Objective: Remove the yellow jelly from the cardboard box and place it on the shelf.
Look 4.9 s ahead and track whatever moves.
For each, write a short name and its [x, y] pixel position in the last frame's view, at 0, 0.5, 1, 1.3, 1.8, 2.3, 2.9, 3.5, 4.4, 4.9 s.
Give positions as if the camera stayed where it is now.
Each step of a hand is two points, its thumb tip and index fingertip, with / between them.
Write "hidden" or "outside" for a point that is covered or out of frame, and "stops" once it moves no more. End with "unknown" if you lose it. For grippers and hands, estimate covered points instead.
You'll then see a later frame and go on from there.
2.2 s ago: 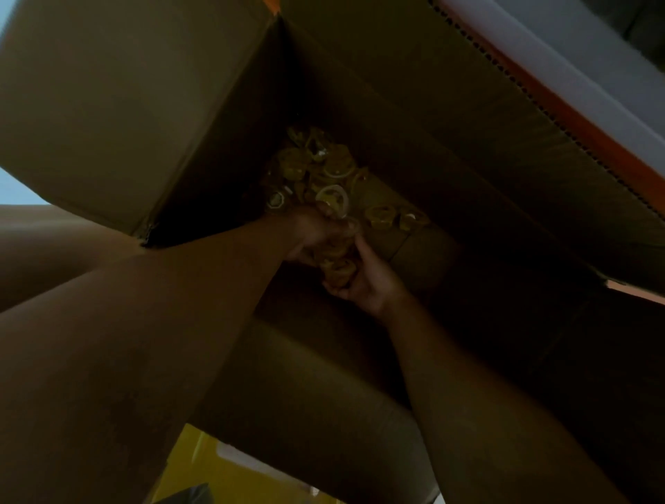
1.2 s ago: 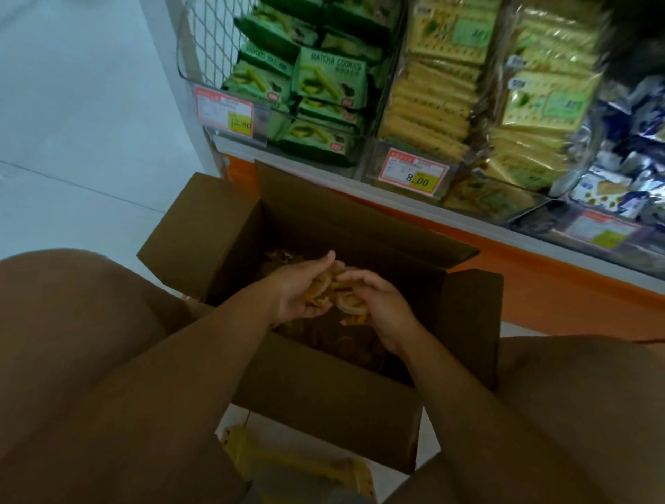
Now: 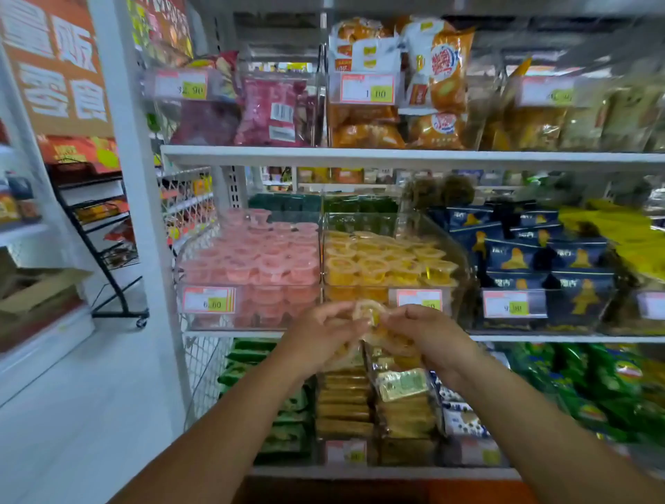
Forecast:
bunch of yellow jelly cups: [370, 322] [398, 219] [412, 229] [419, 227] [419, 235] [416, 239] [417, 237] hidden hidden hidden
yellow jelly cup: hidden hidden hidden hidden hidden hidden hidden [345, 210] [339, 225] [335, 216]
left hand: [373, 318]/[364, 302] [332, 235]/[322, 228] [332, 244]/[329, 234] [333, 247]/[329, 235] [334, 243]/[328, 237] [334, 233]/[329, 237] [336, 235]/[330, 237] [349, 209]/[357, 189] [329, 231]/[332, 222] [331, 234]/[334, 222]
right hand: [378, 316]/[377, 324] [395, 206]/[402, 210] [399, 234]/[402, 234] [402, 222]/[406, 226] [409, 231]/[397, 231] [419, 235]/[397, 233] [417, 233]/[396, 234] [376, 207]/[363, 206] [342, 224]/[348, 226] [347, 206]/[338, 206]

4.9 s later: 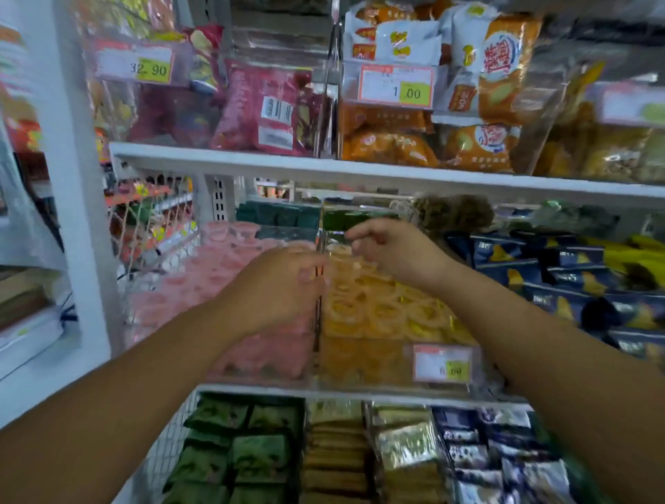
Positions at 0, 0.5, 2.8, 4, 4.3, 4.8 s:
left hand: [333, 277]/[337, 257] outside outside outside outside outside
right hand: [355, 238]/[343, 236] outside outside outside outside outside

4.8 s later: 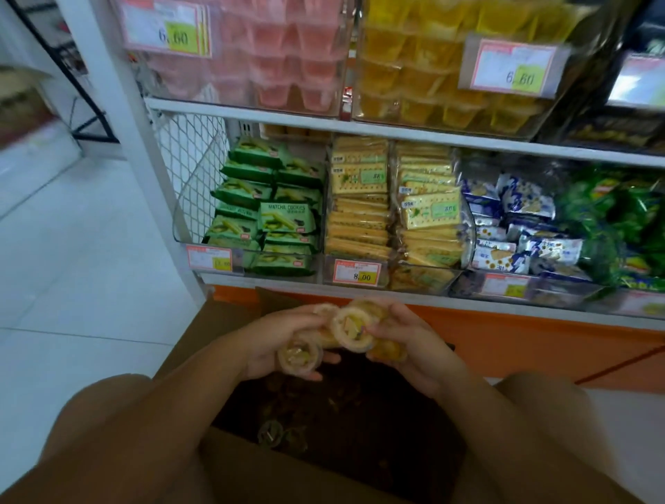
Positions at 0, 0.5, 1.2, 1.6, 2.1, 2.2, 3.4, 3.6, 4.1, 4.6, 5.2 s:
bunch of yellow jelly cups: [306, 348] [320, 348] [319, 332] [331, 240] outside outside outside outside outside outside outside
bunch of yellow jelly cups: [368, 333] [367, 318] [368, 322] [411, 251] outside outside outside outside outside outside outside
left hand: [333, 318]/[342, 313] [346, 315]/[344, 316] [333, 332]/[340, 306] [344, 251]/[349, 208] outside outside outside outside outside outside outside
right hand: [363, 327]/[355, 303] [351, 327]/[356, 302] [362, 313]/[356, 303] [404, 252]/[398, 253] outside outside outside outside outside outside outside

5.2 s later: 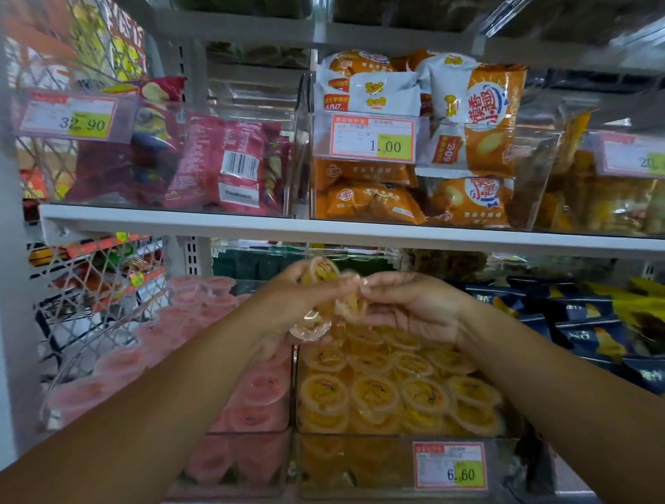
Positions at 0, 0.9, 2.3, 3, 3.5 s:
bunch of yellow jelly cups: [322, 298] [287, 303] [254, 293] [314, 290] [357, 295]
left hand: [360, 280]/[340, 267] [304, 287]/[303, 277] [267, 298]/[260, 279] [331, 287]/[314, 285] [311, 314]/[316, 298]
right hand: [364, 296]/[347, 290] [402, 302]/[409, 305] [332, 292]/[337, 295] [320, 285]/[310, 282] [361, 293]/[364, 292]

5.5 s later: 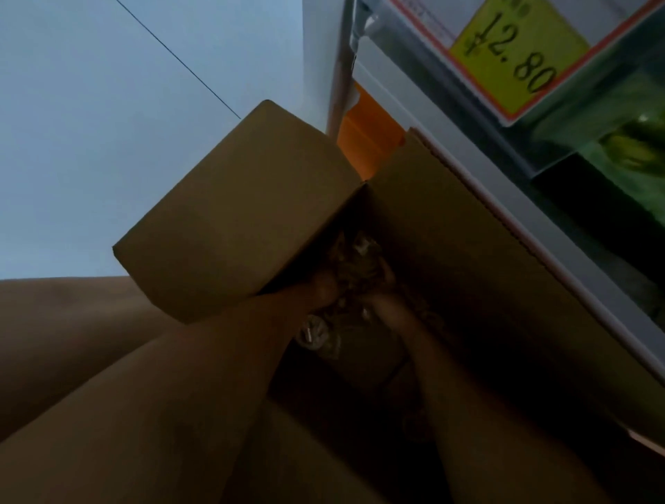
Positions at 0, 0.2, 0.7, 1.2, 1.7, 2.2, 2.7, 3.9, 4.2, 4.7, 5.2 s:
bunch of yellow jelly cups: [353, 275] [350, 289] [358, 298] [386, 373] outside outside outside hidden hidden hidden hidden
bunch of yellow jelly cups: hidden [369, 309] [371, 339] [439, 418] outside outside outside hidden hidden hidden hidden
left hand: [344, 279]/[336, 264] [346, 279]/[343, 273] [360, 315]/[362, 296] [423, 390]/[416, 352] outside/[576, 496] outside outside unknown
right hand: [354, 285]/[372, 262] [364, 285]/[365, 270] [364, 320]/[369, 293] [423, 403]/[428, 360] outside/[583, 502] outside outside unknown

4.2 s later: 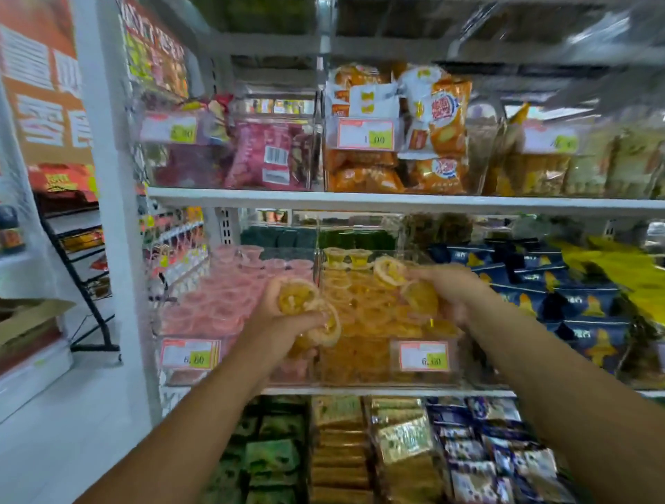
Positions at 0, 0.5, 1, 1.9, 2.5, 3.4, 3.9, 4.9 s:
bunch of yellow jelly cups: [306, 312] [315, 249] [323, 250] [323, 252] [328, 254] [279, 260] [329, 259] [360, 265]
bunch of yellow jelly cups: [404, 284] [395, 252] [403, 250] [408, 259] [407, 256] [405, 251] hidden hidden
left hand: [328, 313]/[309, 289] [333, 248]/[312, 223] [337, 254]/[321, 229] [338, 257]/[321, 229] [344, 255]/[329, 231] [297, 253]/[295, 247] [343, 266]/[346, 209] [326, 261]/[324, 235]
right hand: [399, 273]/[398, 280] [382, 240]/[394, 245] [394, 233]/[396, 247] [416, 254]/[413, 255] [363, 257]/[355, 263] [337, 261]/[339, 264] [334, 253]/[337, 266] [362, 259]/[365, 264]

